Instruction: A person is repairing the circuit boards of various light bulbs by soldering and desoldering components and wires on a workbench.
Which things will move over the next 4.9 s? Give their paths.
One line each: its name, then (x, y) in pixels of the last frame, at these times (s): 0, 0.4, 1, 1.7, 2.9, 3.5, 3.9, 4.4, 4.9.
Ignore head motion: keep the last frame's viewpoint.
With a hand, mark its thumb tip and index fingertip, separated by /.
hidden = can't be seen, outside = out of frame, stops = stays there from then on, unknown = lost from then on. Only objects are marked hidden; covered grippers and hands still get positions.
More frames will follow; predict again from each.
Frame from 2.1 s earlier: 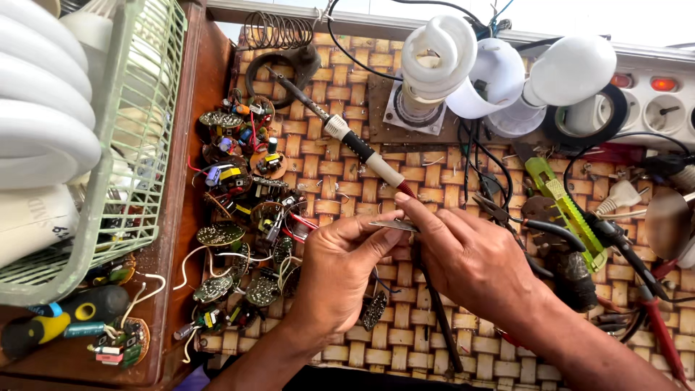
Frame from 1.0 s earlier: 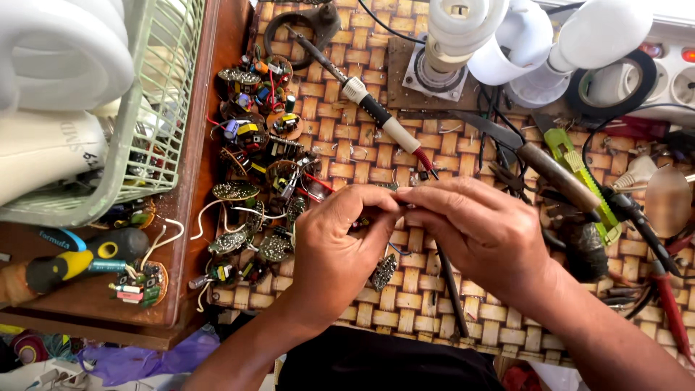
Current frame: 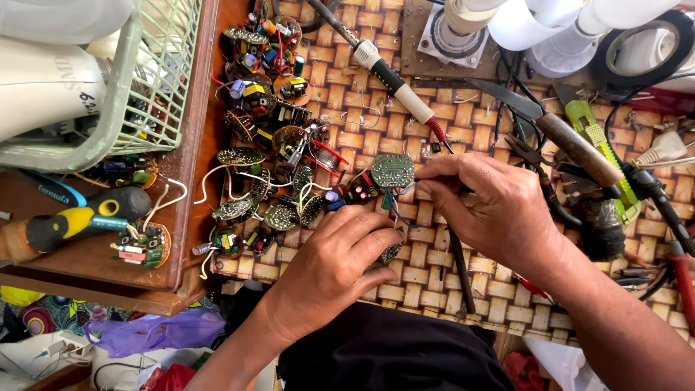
round circuit board with white wire and teal capacitor: (389, 252) (386, 247) (390, 225) (388, 214) stops
tiny black electronic component: (418, 181) (421, 188) (424, 200) (417, 199) (423, 202) (423, 203) (419, 204) stops
left hand: (395, 276)/(397, 238) (400, 276)/(382, 223) (403, 241)/(386, 207) (400, 231)/(386, 200) (370, 221)/(391, 201) stops
right hand: (423, 183)/(425, 174) (430, 188)/(418, 176) (437, 205)/(428, 198) (428, 203)/(420, 194) (430, 211)/(438, 202) (430, 212)/(438, 203) (426, 215)/(435, 206) (422, 213)/(431, 203) (427, 206)/(433, 199)

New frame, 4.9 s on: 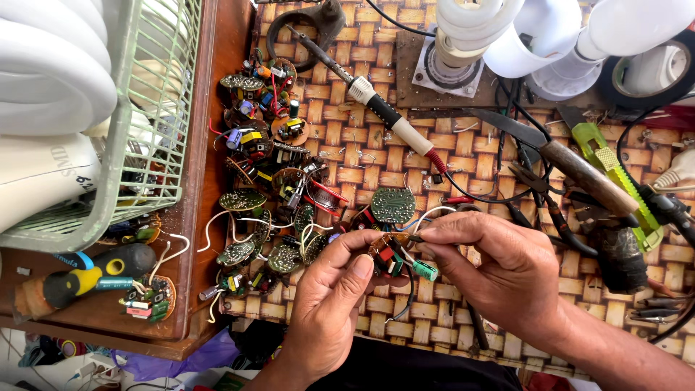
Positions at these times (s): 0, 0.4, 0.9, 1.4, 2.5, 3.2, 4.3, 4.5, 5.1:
round circuit board with white wire and teal capacitor: (390, 249) (390, 251) (391, 254) (391, 258) (394, 263) (399, 268) (382, 268) (380, 268) (366, 272)
left hand: (367, 261)/(384, 237) (369, 263)/(386, 236) (370, 267)/(385, 240) (373, 271)/(391, 242) (384, 276)/(394, 250) (392, 296)/(393, 249) (392, 287)/(381, 244) (379, 277)/(380, 245) (379, 280)/(378, 238)
right hand: (424, 244)/(429, 238) (423, 246)/(428, 239) (421, 254)/(422, 242) (423, 261)/(415, 248) (431, 256)/(407, 245) (430, 271)/(417, 252) (395, 290)/(397, 249) (390, 292)/(394, 255) (384, 283)/(379, 254)

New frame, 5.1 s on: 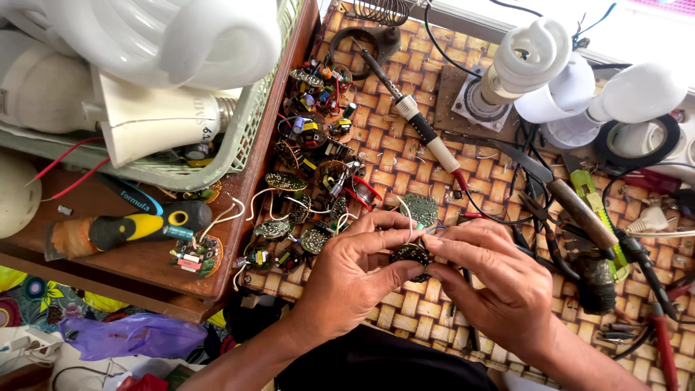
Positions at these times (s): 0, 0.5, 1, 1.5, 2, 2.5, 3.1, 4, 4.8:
soldering iron: (416, 119) (416, 119) (433, 123) (553, 230) (547, 231) (543, 230) (539, 234) (538, 241) (533, 243)
round circuit board with white wire and teal capacitor: (410, 260) (397, 245) (385, 209) (388, 200) (387, 205) stops
left hand: (419, 269)/(422, 233) (405, 251)/(405, 219) (392, 207)/(388, 182) (399, 205)/(393, 180) (398, 210)/(397, 185) (411, 224)/(399, 186) (403, 219)/(396, 187) (403, 217)/(397, 191) (403, 221)/(399, 196)
right hand: (429, 269)/(430, 244) (465, 176)/(459, 181) (432, 144)/(445, 125) (528, 237)/(542, 210) (523, 233)/(541, 221) (518, 231)/(536, 218) (512, 242)/(535, 224) (512, 244)/(536, 227) (509, 246)/(533, 232)

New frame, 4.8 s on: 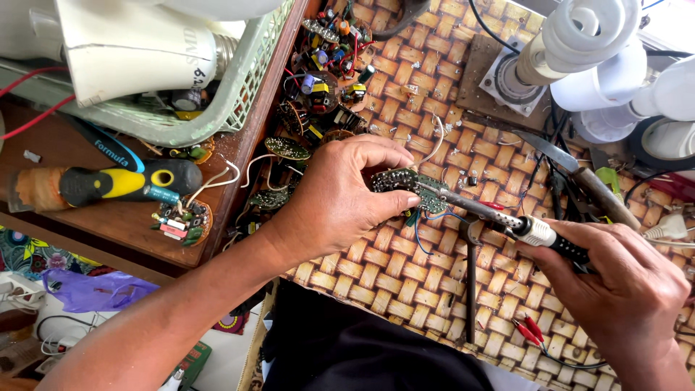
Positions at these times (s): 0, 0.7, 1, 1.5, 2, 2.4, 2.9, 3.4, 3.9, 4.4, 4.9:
soldering iron: (554, 239) (557, 246) (561, 250) (553, 247) (569, 181) (471, 92) (465, 95) stops
round circuit board with white wire and teal capacitor: (394, 182) (395, 194) (396, 200) (390, 203) (385, 190) (357, 179) (350, 173) (340, 160) (361, 156) (368, 161) (368, 161)
left hand: (416, 202)/(415, 174) (415, 213)/(419, 181) (421, 211)/(421, 180) (414, 217)/(410, 188) (406, 202)/(400, 169) (378, 190)/(368, 157) (368, 179)/(352, 148) (359, 163)/(341, 136) (369, 163)/(360, 126) (367, 166)/(368, 138) (375, 163)/(375, 138)
right hand: (525, 240)/(555, 227) (524, 246)/(555, 230) (530, 246)/(558, 232) (523, 252)/(550, 232) (561, 193)/(569, 179) (473, 114)/(480, 73) (458, 163)/(450, 147) (427, 133)/(417, 125) (397, 175)/(400, 159) (393, 170)/(402, 167) (395, 173)/(409, 169)

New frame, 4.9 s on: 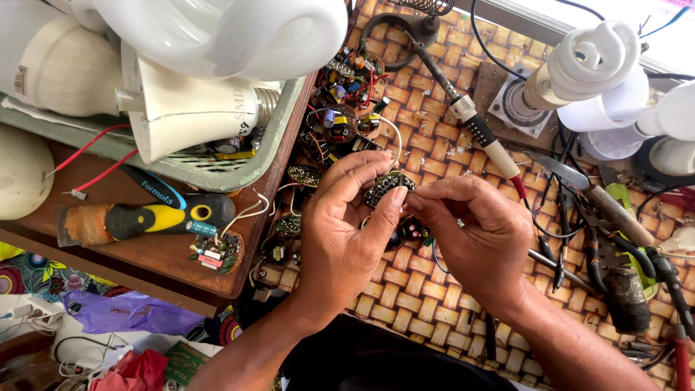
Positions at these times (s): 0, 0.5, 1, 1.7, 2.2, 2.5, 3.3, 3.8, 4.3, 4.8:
soldering iron: (472, 121) (472, 121) (472, 121) (495, 138) (535, 225) (531, 225) (519, 226) (517, 226) (518, 226) (527, 224)
round circuit board with white wire and teal capacitor: (389, 190) (383, 190) (380, 190) (375, 181) (383, 184) (379, 187) (378, 186) (377, 191) stops
left hand: (396, 192)/(394, 168) (391, 189)/(394, 167) (385, 187)/(388, 170) (383, 179)/(383, 163) (391, 182)/(393, 168) (388, 183)/(390, 170) (387, 181)/(387, 166) (385, 186)/(386, 170) stops
right hand: (412, 198)/(426, 194) (408, 204)/(418, 197) (400, 216)/(412, 197) (474, 132)/(487, 109) (497, 220)/(525, 203) (497, 222)/(520, 205) (488, 227)/(517, 212) (489, 227)/(514, 215) (488, 228)/(514, 215) (493, 227)/(522, 216)

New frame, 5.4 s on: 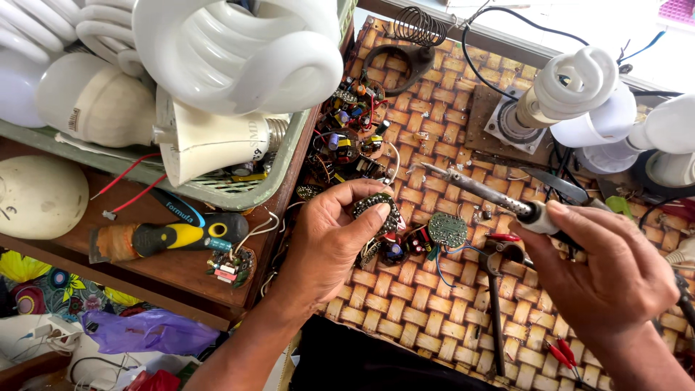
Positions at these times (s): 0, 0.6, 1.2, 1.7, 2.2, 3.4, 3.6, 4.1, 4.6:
soldering iron: (556, 226) (531, 242) (519, 247) (516, 244) (521, 245) (527, 241) (552, 234) (468, 155) (533, 216)
round circuit board with white wire and teal capacitor: (375, 212) (373, 214) (373, 217) (372, 217) (377, 219) (379, 218) (373, 215) (368, 214) (508, 293)
left hand: (385, 208)/(388, 192) (381, 214)/(381, 197) (380, 213)/(379, 198) (381, 213)/(383, 198) (386, 216)/(390, 198) (389, 216)/(392, 201) (384, 213)/(387, 198) (375, 213)/(365, 183) (517, 297)/(514, 255)
right hand: (515, 221)/(554, 212) (502, 244)/(529, 228) (491, 250)/(518, 233) (489, 251)/(510, 229) (492, 255)/(516, 233) (496, 248)/(520, 234) (517, 243)/(548, 214) (448, 153)/(451, 123) (585, 226)/(587, 204)

